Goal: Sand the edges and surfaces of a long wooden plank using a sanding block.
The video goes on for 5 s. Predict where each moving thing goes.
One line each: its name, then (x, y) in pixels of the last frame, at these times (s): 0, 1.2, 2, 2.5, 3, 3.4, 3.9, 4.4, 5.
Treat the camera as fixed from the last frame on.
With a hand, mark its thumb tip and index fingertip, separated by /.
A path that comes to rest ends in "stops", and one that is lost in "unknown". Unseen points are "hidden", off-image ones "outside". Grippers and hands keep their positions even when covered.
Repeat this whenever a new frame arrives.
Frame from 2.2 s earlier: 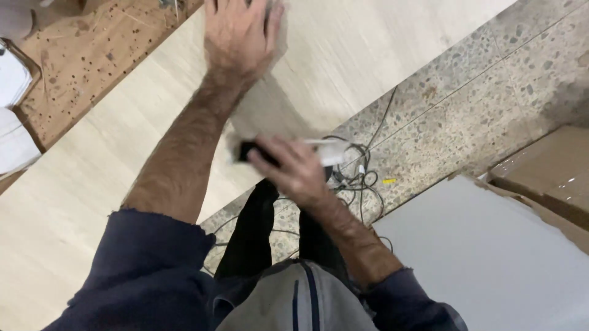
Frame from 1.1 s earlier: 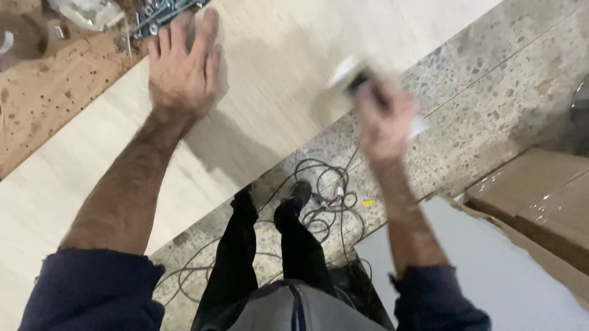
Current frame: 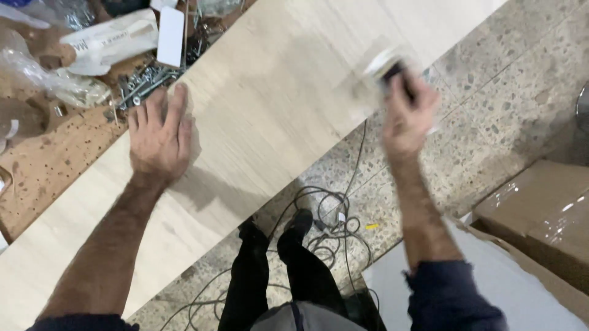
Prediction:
black sanding block with white sandpaper: (399, 83) (352, 107) (420, 58) (448, 35) outside outside outside outside outside
left hand: (188, 121)/(179, 85) (241, 58)/(228, 14) outside outside outside outside outside outside outside
right hand: (385, 87)/(391, 80) (337, 114)/(335, 100) (423, 44)/(424, 39) (439, 35)/(434, 31) outside outside outside (454, 6)/outside outside

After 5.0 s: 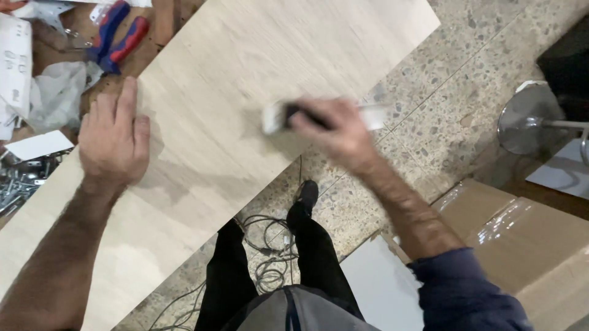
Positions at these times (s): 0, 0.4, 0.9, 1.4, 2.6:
black sanding block with white sandpaper: (313, 117) (281, 143) (480, 28) (461, 16) hidden
right hand: (296, 123)/(291, 115) (274, 150)/(259, 144) (468, 29)/(469, 19) (454, 14)/outside (332, 147)/(348, 112)

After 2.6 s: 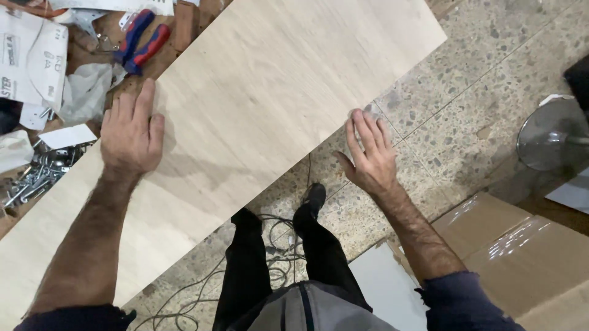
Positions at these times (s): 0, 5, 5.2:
black sanding block with white sandpaper: hidden (385, 96) (385, 131)
right hand: (335, 150)/(350, 117) (382, 101)/(383, 96) (395, 132)/(380, 123)

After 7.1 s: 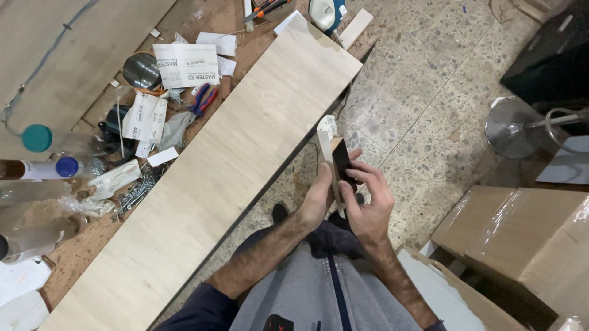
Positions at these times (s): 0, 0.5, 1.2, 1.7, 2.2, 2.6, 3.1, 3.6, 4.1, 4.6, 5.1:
black sanding block with white sandpaper: (338, 165) (336, 169) (323, 133) (389, 57) (318, 104) (312, 113) (330, 89) (336, 83) (381, 84) (362, 100) (368, 91)
left hand: (320, 163)/(351, 149) (321, 162)/(347, 149) (262, 85)/(244, 68) stops
right hand: (343, 183)/(350, 168) (331, 186)/(346, 171) (322, 145)/(325, 130) (379, 72)/(390, 58) (326, 103)/(326, 95) (321, 108)/(320, 101) (333, 94)/(331, 86) (333, 93)/(332, 85) (380, 95)/(386, 75) (363, 114)/(354, 83) (369, 105)/(368, 75)

